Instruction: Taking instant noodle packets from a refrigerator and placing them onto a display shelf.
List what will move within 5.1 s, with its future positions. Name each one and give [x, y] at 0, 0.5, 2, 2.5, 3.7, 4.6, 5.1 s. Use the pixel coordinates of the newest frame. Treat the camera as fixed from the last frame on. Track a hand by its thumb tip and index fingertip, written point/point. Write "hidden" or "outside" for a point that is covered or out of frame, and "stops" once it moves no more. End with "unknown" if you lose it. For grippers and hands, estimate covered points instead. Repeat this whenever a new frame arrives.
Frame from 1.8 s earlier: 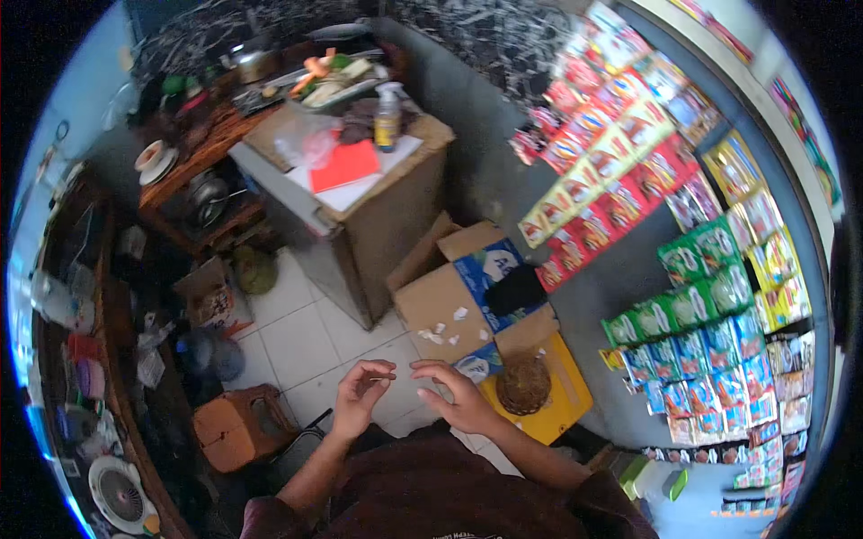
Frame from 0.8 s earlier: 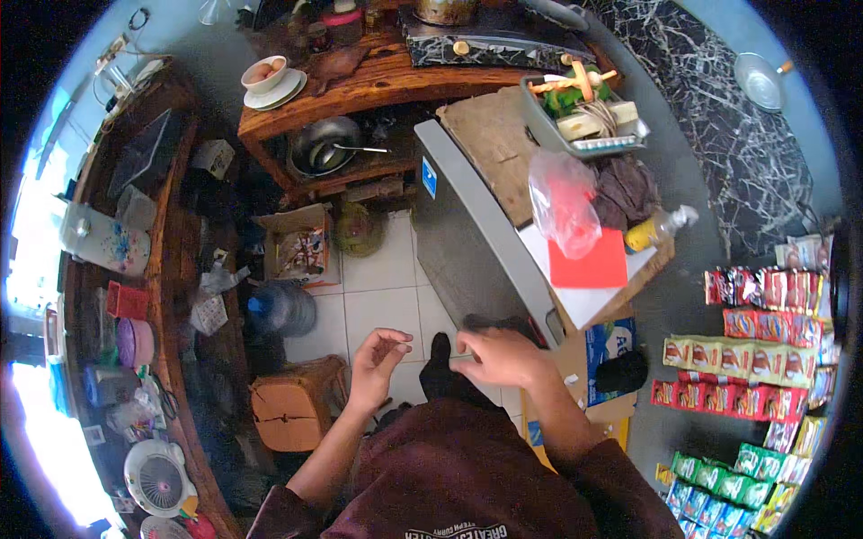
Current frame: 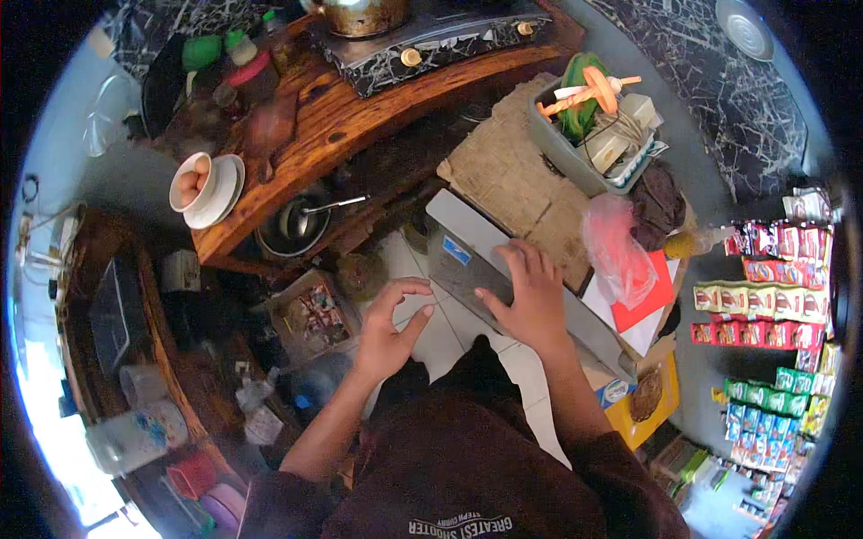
gray refrigerator door: [523, 287] [521, 305] [501, 366] [519, 404] [543, 440] stops
left hand: [429, 310]/[425, 292] [449, 253]/[451, 215] [379, 422]/[390, 390] [411, 448]/[412, 426] [497, 263]/[491, 256] [519, 216]/[514, 204] [505, 265]/[522, 260]
right hand: [484, 293]/[504, 255] [463, 282]/[493, 233] [420, 387]/[444, 381] [465, 477]/[491, 464] [449, 348]/[460, 343] [467, 350]/[477, 341] [469, 351]/[479, 344]

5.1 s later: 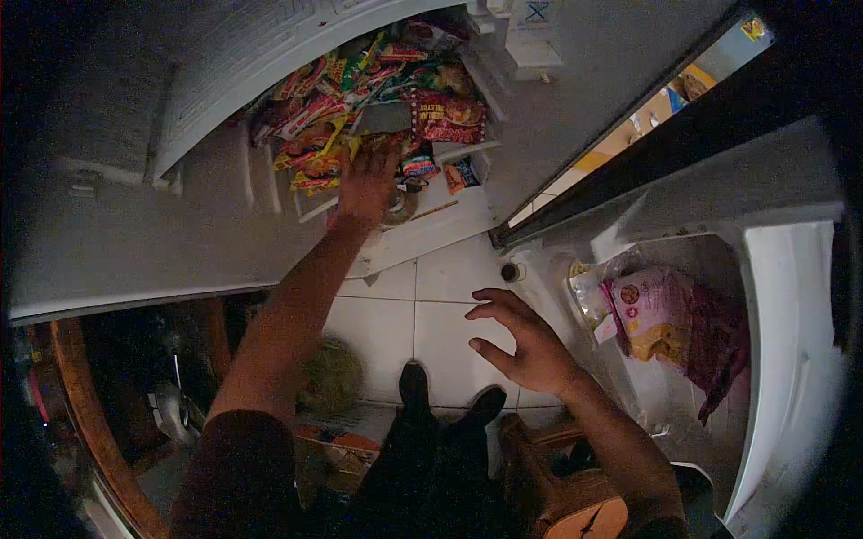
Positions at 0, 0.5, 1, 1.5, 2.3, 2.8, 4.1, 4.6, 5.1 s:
black Hype Abis noodle packet: [402, 156] [393, 162] [392, 182] [486, 279] [489, 284] [491, 292] [493, 286] [493, 284] [497, 357]
red and black Hype Abis noodle packet: hidden hidden hidden hidden hidden hidden hidden [341, 129] [370, 315]
dark red noodle packet: [448, 116] [448, 116] [448, 116] [448, 116] [432, 134] [405, 131] [402, 122] stops
left hand: [389, 176]/[392, 144] [379, 180]/[386, 158] [380, 194]/[389, 169] [451, 284]/[462, 269] [430, 166]/[410, 153] [423, 152]/[396, 116] [292, 97]/[271, 86] [330, 159]/[327, 122] [351, 348]/[365, 310]
right hand: [476, 344]/[475, 317] [464, 342]/[463, 317] [460, 337]/[462, 315] [503, 267]/[491, 258] [503, 287]/[502, 274] [503, 289]/[503, 271] [502, 290]/[503, 263] [507, 288]/[505, 258] [516, 363]/[515, 325]

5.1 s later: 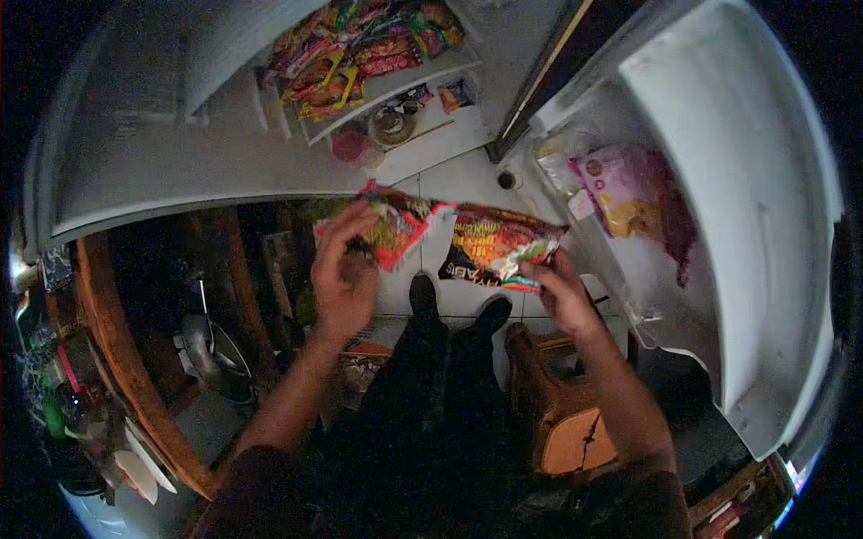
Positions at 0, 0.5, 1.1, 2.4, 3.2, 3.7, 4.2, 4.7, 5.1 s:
gray refrigerator door: [701, 236] [701, 236] hidden [731, 279] hidden hidden hidden hidden hidden
black Hype Abis noodle packet: [500, 248] [558, 364] hidden hidden hidden hidden hidden hidden hidden
red and black Hype Abis noodle packet: [380, 226] [356, 361] hidden hidden hidden hidden hidden hidden hidden
left hand: [365, 261]/[375, 222] [387, 400]/[363, 352] unknown
right hand: [523, 265]/[520, 231] [592, 406]/[577, 350] unknown

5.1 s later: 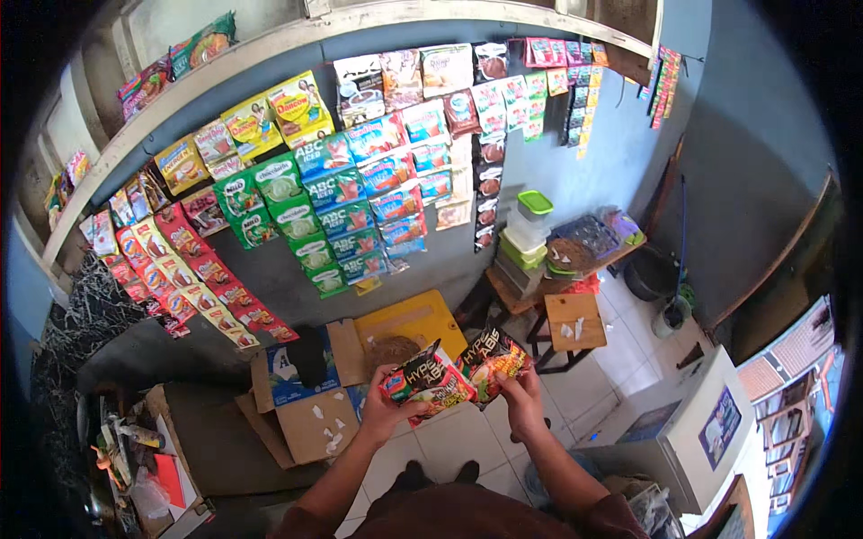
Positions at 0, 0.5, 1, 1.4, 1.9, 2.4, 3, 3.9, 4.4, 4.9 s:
black Hype Abis noodle packet: [494, 362] [465, 286] [467, 175] outside outside outside outside stops
red and black Hype Abis noodle packet: [427, 383] [398, 313] [387, 199] outside outside outside outside outside stops
left hand: [425, 404]/[404, 373] [398, 333]/[371, 290] [392, 228]/[360, 176] [390, 21]/outside outside outside outside [333, 15]/outside [333, 15]/outside [338, 16]/outside
right hand: [500, 375]/[505, 354] [478, 296]/[486, 273] [495, 176]/[491, 150] outside outside outside outside outside outside outside

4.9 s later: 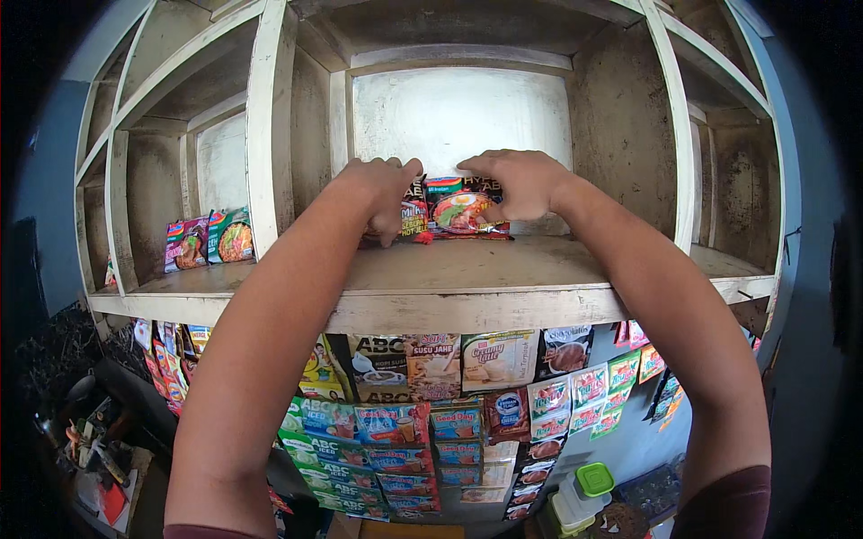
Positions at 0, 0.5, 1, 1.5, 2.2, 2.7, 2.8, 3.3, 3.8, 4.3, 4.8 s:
left hand: [378, 245]/[413, 175] [407, 228]/[424, 162] [340, 436]/[323, 383] outside unknown
right hand: [488, 219]/[466, 166] [487, 220]/[465, 178] [503, 416]/[499, 369] outside outside outside outside unknown

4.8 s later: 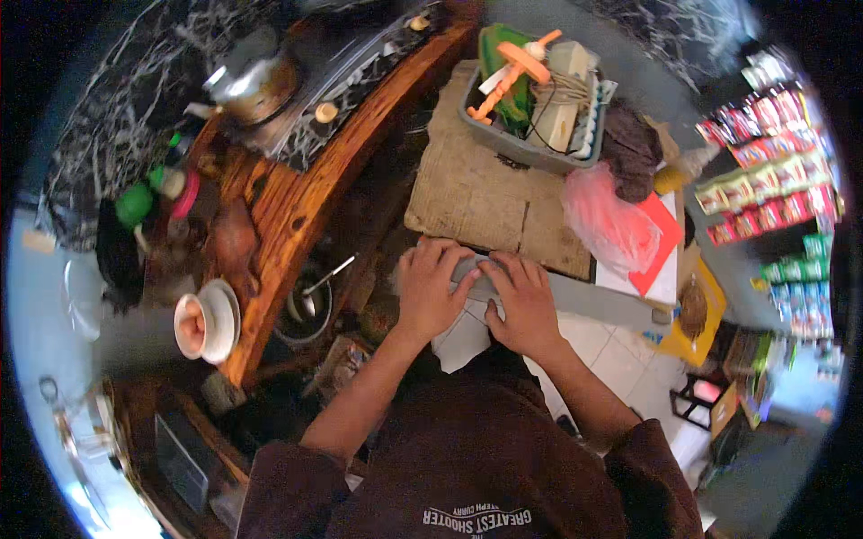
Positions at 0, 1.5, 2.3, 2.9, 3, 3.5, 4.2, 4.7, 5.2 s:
gray refrigerator door: [539, 291] [554, 354] [601, 393] [613, 392] stops
yellow noodle packets: hidden [496, 220] [496, 220] [496, 220] [496, 220] [496, 220] [499, 220] [500, 227] [506, 258]
left hand: [472, 275]/[468, 254] [490, 453]/[479, 425] [494, 407]/[493, 394] [479, 241]/[465, 231] [483, 230]/[469, 216] [492, 208]/[484, 194] [479, 203]/[486, 200] [480, 206]/[482, 201] [494, 260]/[488, 253]
right hand: [495, 305]/[488, 264] [499, 437]/[511, 415] [580, 468]/[597, 457] [494, 363]/[503, 355] [488, 349]/[497, 340] [489, 329]/[498, 321] [512, 327]/[519, 316] [513, 318]/[520, 307] [529, 304]/[528, 299]

